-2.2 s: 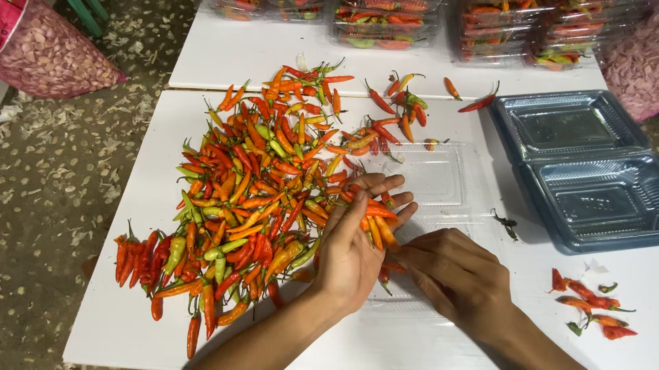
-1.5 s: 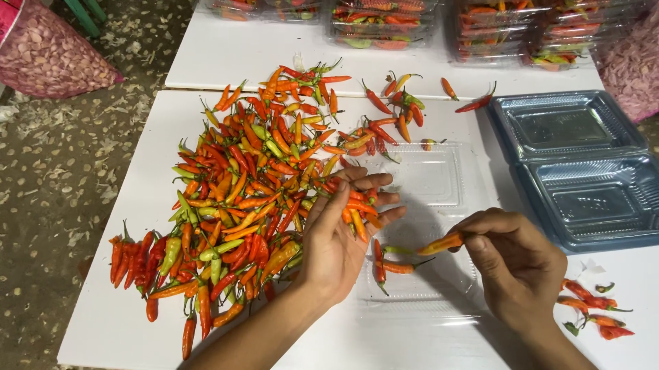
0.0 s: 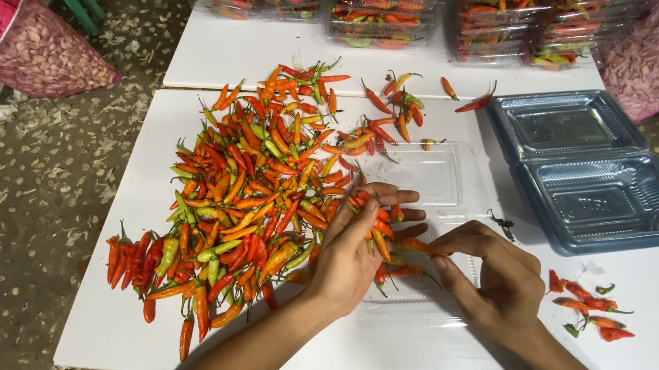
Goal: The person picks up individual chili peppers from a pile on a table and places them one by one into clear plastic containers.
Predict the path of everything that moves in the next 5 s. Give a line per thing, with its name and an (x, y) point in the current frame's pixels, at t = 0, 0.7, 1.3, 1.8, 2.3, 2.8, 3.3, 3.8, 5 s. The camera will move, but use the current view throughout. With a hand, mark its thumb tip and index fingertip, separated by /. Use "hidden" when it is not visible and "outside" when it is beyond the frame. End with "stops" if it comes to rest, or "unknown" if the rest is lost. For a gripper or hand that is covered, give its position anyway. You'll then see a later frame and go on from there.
handful of red and orange chilies: (375, 221) (367, 216) (371, 216) (366, 210) (357, 208) (392, 244) (393, 240) (402, 254) (372, 220)
slim orange chili pepper: (415, 245) (436, 238) (438, 241) (410, 272) (396, 271) hidden hidden hidden hidden
wrinkled dark red chili pepper: hidden hidden hidden hidden hidden hidden (397, 237) (417, 247) (390, 270)
left hand: (375, 199)/(404, 197) (350, 192)/(385, 184) (372, 196)/(386, 186) (389, 202)/(391, 203) (393, 209)/(395, 204) (414, 253)/(402, 246) (391, 248)/(405, 227) (413, 257)/(411, 239) (385, 230)/(391, 207)
right hand: (438, 259)/(437, 248) (459, 243)/(458, 235) (465, 242)/(463, 233) (424, 267)/(423, 266) (412, 274)/(404, 262) (439, 235)/(436, 233) (420, 264)/(418, 238) (425, 257)/(423, 241) (400, 263)/(398, 240)

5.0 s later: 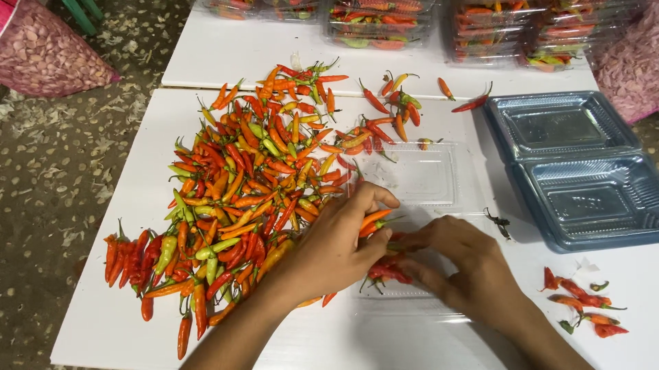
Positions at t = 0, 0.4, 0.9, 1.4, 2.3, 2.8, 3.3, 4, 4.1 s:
handful of red and orange chilies: (373, 222) (397, 245) (395, 253) (395, 252) (394, 220) (377, 203) (392, 229) hidden hidden
wrinkled dark red chili pepper: (391, 272) (402, 287) stops
long red chili pepper: hidden hidden hidden hidden (419, 233) (426, 236) (433, 253) (408, 301) (408, 301)
left hand: (386, 232)/(392, 209) (413, 264)/(427, 208) (427, 280)/(435, 214) (423, 272)/(436, 214) (402, 227)/(421, 216) (383, 207)/(400, 197) (400, 237)/(411, 225) (369, 213)/(374, 190) (341, 171)/(347, 148)
right hand: (400, 265)/(399, 242) (417, 255)/(417, 246) (423, 258)/(421, 245) (425, 256)/(422, 243) (448, 231)/(452, 226) (461, 237)/(464, 228) (471, 258)/(466, 267) (419, 269)/(412, 259) (420, 264)/(413, 252)

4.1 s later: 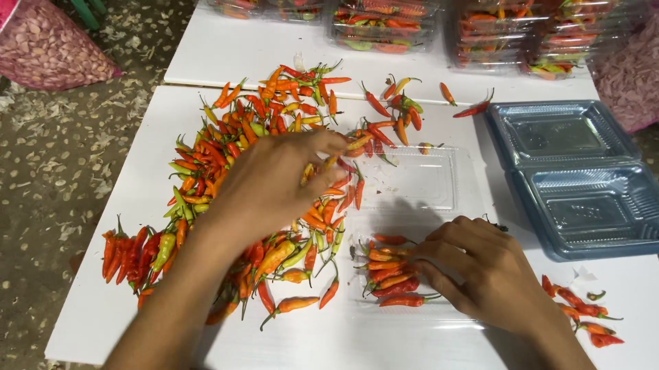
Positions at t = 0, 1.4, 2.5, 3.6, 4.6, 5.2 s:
pair of orange-red chili peppers: hidden (281, 73) (412, 247) (454, 220) (408, 260) (408, 257)
small orange chili pepper: hidden hidden hidden hidden (390, 214) (428, 243)
curved orange chili pepper: hidden hidden hidden (371, 232) (367, 209) (368, 232)
left hand: (340, 173)/(346, 149) (287, 89)/(278, 93) (422, 261)/(442, 206) (402, 242)/(410, 217) (388, 219)/(399, 194) (418, 234)/(419, 223)
right hand: (417, 267)/(410, 255) (416, 267)/(407, 255) (443, 250)/(436, 241) (480, 227)/(489, 215) (423, 265)/(424, 245) (436, 253)/(433, 237)

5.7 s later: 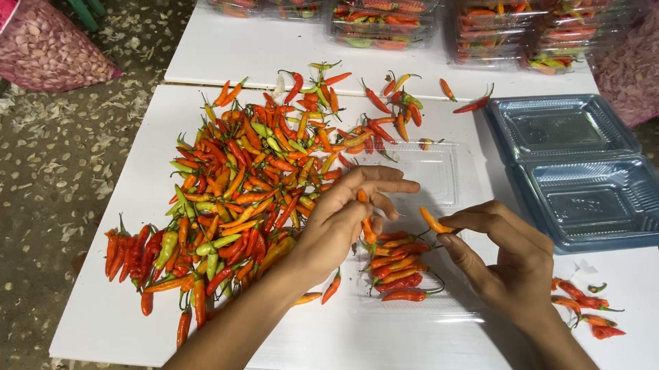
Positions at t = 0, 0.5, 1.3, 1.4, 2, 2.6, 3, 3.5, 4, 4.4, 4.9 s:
curved orange chili pepper: (368, 226) (412, 238) (412, 284) (415, 284) hidden hidden hidden hidden (417, 282) stops
yellow chili pepper: hidden hidden hidden hidden hidden (335, 115) (395, 203) (426, 247) (406, 235) (418, 245) (422, 241)
short orange chili pepper: hidden hidden hidden hidden hidden (323, 94) (377, 176) (410, 230) (387, 215) (398, 224) (386, 217)
thin orange chili pepper: hidden hidden hidden hidden hidden hidden (351, 189) (383, 238) (363, 227) (373, 237) hidden
left hand: (369, 213)/(396, 184) (410, 215)/(424, 203) (332, 165)/(353, 133) (324, 166)/(341, 134) (317, 162)/(327, 144) (336, 103)/(332, 102) (395, 193)/(385, 182) (427, 243)/(426, 233) (405, 230)/(402, 225) (417, 241)/(415, 229) (405, 224)/(412, 224)
right hand: (440, 236)/(446, 224) (422, 258)/(419, 240) (421, 289)/(418, 282) (423, 287)/(422, 285) (419, 288)/(415, 280) (418, 286)/(414, 277) (418, 261)/(421, 242) (443, 251)/(446, 246) outside (439, 278)/(449, 254) (436, 257)/(438, 244)

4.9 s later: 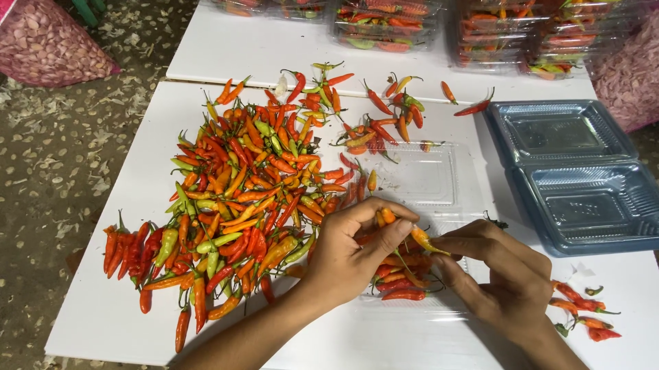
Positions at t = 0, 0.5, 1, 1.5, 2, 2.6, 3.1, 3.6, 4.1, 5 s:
yellow chili pepper: (423, 241) (443, 228) (433, 250) (435, 252) (437, 254) (437, 254) hidden hidden hidden hidden
short orange chili pepper: (388, 217) (367, 199) (374, 208) (408, 240) (455, 218) (425, 232) hidden hidden hidden hidden
tapered orange-red chili pepper: hidden hidden hidden hidden hidden (379, 219) (370, 214) (418, 234) (463, 213) (476, 214)
thin orange chili pepper: hidden hidden hidden hidden hidden hidden (352, 221) (368, 237) (394, 232) (416, 250)
left hand: (407, 224)/(414, 224) (384, 206)/(394, 208) (396, 215)/(405, 203) (429, 253)/(439, 232) (402, 224)/(411, 207) (380, 204)/(394, 193) (360, 204)/(387, 202) (407, 228)/(407, 223) (412, 237)/(413, 214) (421, 250)/(424, 239)
right hand: (437, 256)/(439, 244) (462, 240)/(461, 230) (451, 260)/(442, 251) (440, 284)/(437, 256) (485, 233)/(483, 249) (458, 237)/(456, 244) (475, 244)/(476, 250) (438, 265)/(443, 230) (492, 223)/(490, 220) (485, 226)/(485, 217)

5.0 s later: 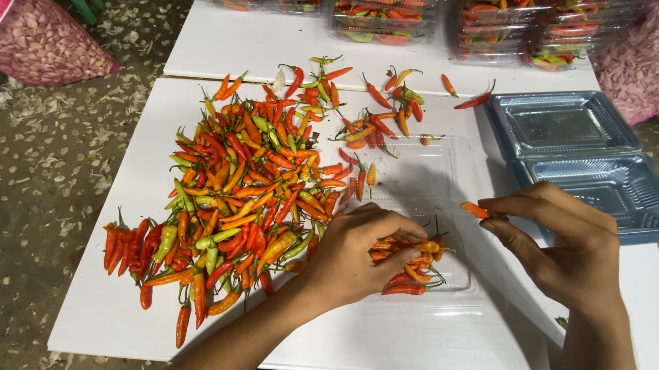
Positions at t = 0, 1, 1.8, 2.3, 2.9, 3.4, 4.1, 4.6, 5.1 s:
tapered orange-red chili pepper: (475, 210) (442, 234) hidden hidden hidden hidden hidden hidden hidden
small bunch of red chilies: (379, 109) (379, 109) (387, 126) (386, 114) (389, 117) (390, 117) (388, 93) (389, 97) (360, 99)
left hand: (419, 247)/(421, 236) (401, 209)/(409, 190) (364, 123)/(395, 135) (377, 128)/(385, 127) (374, 132)/(384, 130) (360, 113)/(376, 121) (372, 91)/(396, 84) (363, 94)/(372, 99) (338, 103)/(364, 104)
right hand: (484, 222)/(484, 212) (456, 238)/(442, 227) (440, 247)/(432, 230) stops

